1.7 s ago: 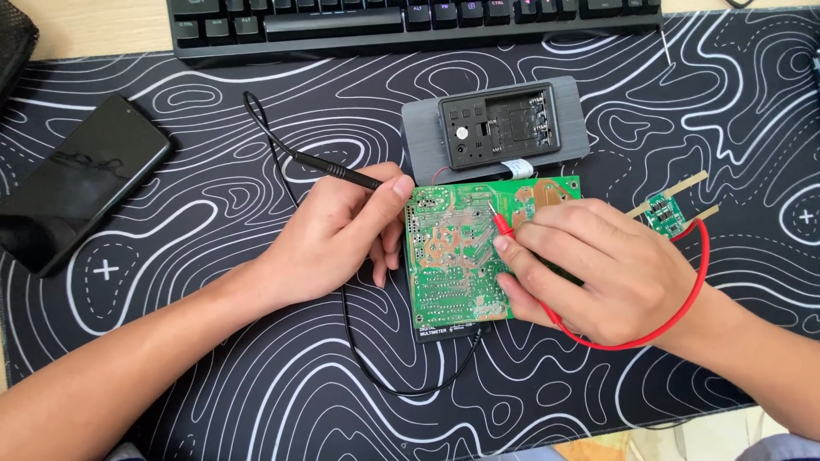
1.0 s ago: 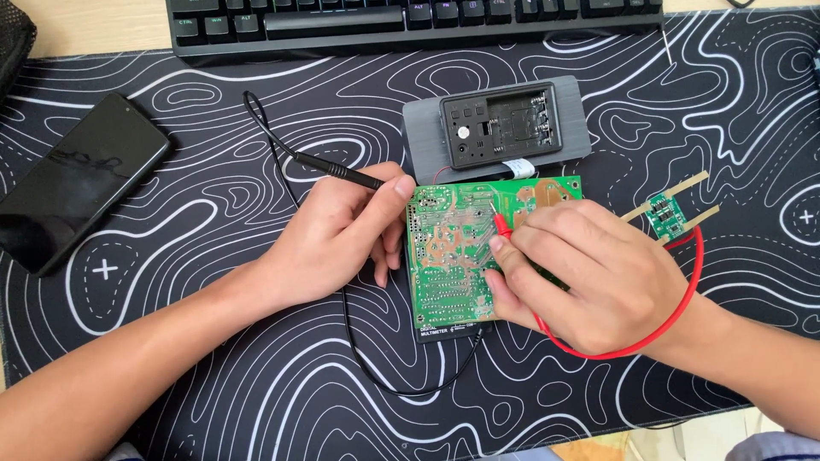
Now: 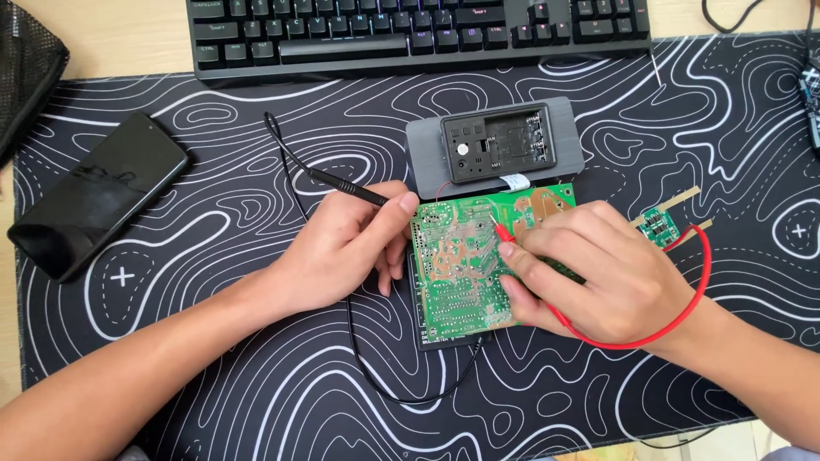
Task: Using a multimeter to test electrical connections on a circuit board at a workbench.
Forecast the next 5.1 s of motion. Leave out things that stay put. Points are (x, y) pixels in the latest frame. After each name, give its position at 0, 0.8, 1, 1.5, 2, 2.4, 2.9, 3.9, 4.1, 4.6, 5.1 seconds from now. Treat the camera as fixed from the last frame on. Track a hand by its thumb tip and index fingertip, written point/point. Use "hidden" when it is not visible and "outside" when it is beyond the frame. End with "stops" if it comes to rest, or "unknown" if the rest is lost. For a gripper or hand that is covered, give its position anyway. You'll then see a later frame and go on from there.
red multimeter probe: (525, 268) (520, 271) (518, 272) (516, 273) (512, 274) (510, 272) (537, 263) (524, 287) (528, 287) (521, 295) (519, 278)
left hand: (414, 200)/(394, 268) (411, 201)/(392, 271) (413, 201)/(391, 271) (410, 200)/(387, 273) (409, 201)/(395, 249) (409, 204)/(400, 251) (413, 202)/(392, 274) stops
right hand: (503, 273)/(510, 257) (496, 268)/(518, 273) (496, 267)/(508, 264) (501, 266)/(514, 272) (490, 267)/(508, 272) (500, 258)/(502, 262) (523, 258)/(508, 251) (504, 293)/(499, 275) (508, 296)/(500, 280) (502, 301)/(489, 286) (499, 290)/(486, 268)

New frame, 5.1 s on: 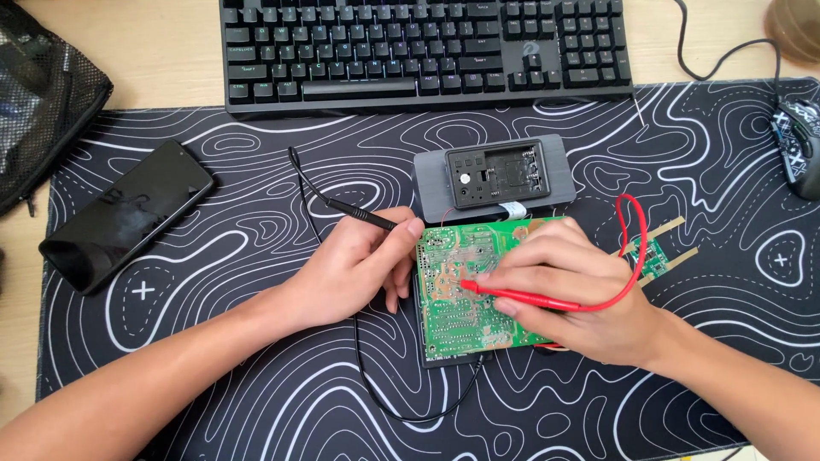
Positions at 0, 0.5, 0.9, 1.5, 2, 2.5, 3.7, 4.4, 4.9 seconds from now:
red multimeter probe: (515, 296) (521, 271) (521, 296) (528, 285) (521, 297) (520, 307) (517, 289) (525, 272) (528, 259)
right hand: (496, 307)/(484, 286) (504, 276)/(490, 257) (504, 300)/(488, 285) (509, 286)/(496, 272) (503, 302)/(484, 288) (504, 317)/(483, 301) (502, 296)/(482, 279) (509, 278)/(492, 261) (512, 262)/(496, 242)

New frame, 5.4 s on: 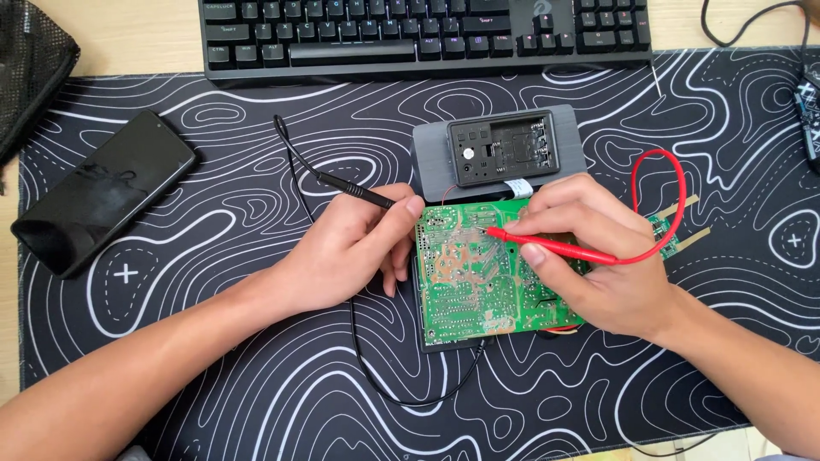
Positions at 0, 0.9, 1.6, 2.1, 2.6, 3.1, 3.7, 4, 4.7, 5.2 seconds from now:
red multimeter probe: (546, 245) (536, 247) (531, 261) (529, 269) (526, 281) (526, 283) (534, 278) (539, 271) (543, 254) (548, 250)
right hand: (528, 246)/(512, 229) (517, 251)/(500, 232) (512, 268)/(495, 252) (513, 276)/(495, 261) (512, 289)/(486, 276) (512, 291)/(488, 280) (518, 285)/(499, 271) (518, 277)/(500, 264) (523, 259)/(508, 244) (528, 254)/(517, 241)

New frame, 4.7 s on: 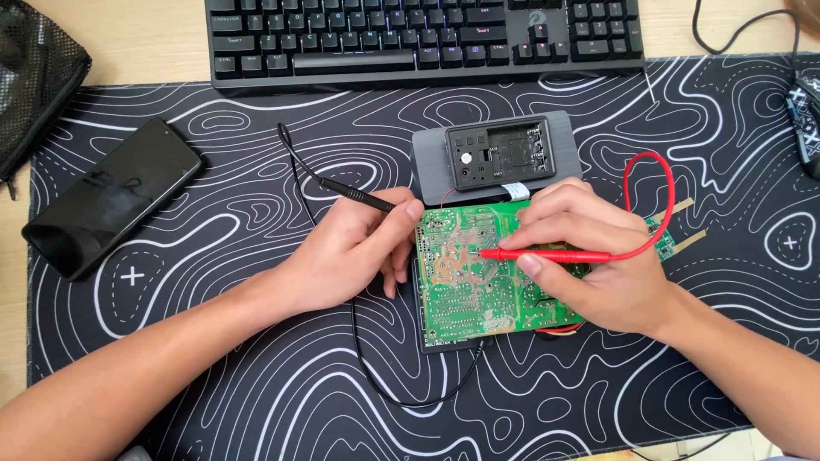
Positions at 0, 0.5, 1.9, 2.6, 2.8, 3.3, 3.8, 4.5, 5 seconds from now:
red multimeter probe: (539, 255) (545, 251) (542, 227) (545, 234) (545, 234) (525, 268) (518, 277) stops
right hand: (520, 260)/(506, 246) (525, 256)/(515, 243) (525, 229)/(517, 215) (528, 236)/(518, 224) (528, 236)/(516, 222) (508, 263)/(507, 247) (505, 292)/(499, 254) (511, 277)/(495, 258) (514, 280)/(495, 258)

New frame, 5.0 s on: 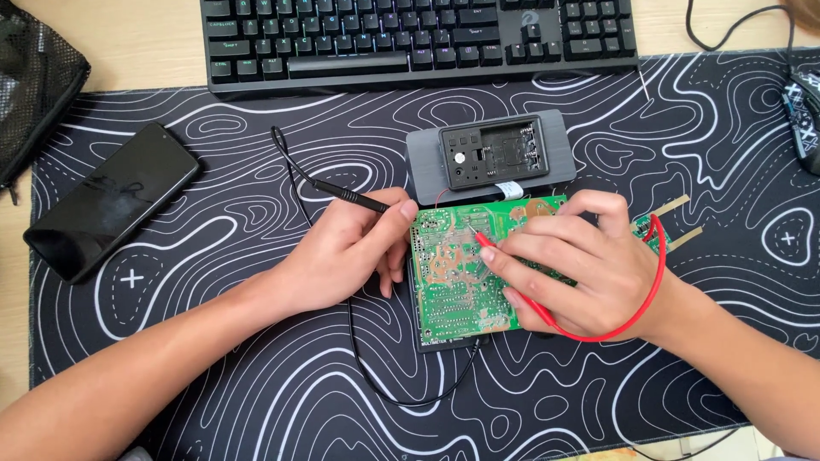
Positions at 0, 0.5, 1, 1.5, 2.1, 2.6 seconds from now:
left hand: (413, 207)/(394, 269) (412, 207)/(393, 272) (411, 208)/(393, 266) (412, 207)/(396, 253) stops
right hand: (509, 278)/(490, 257) (507, 282)/(485, 265) (528, 279)/(495, 258) (513, 280)/(481, 255) stops

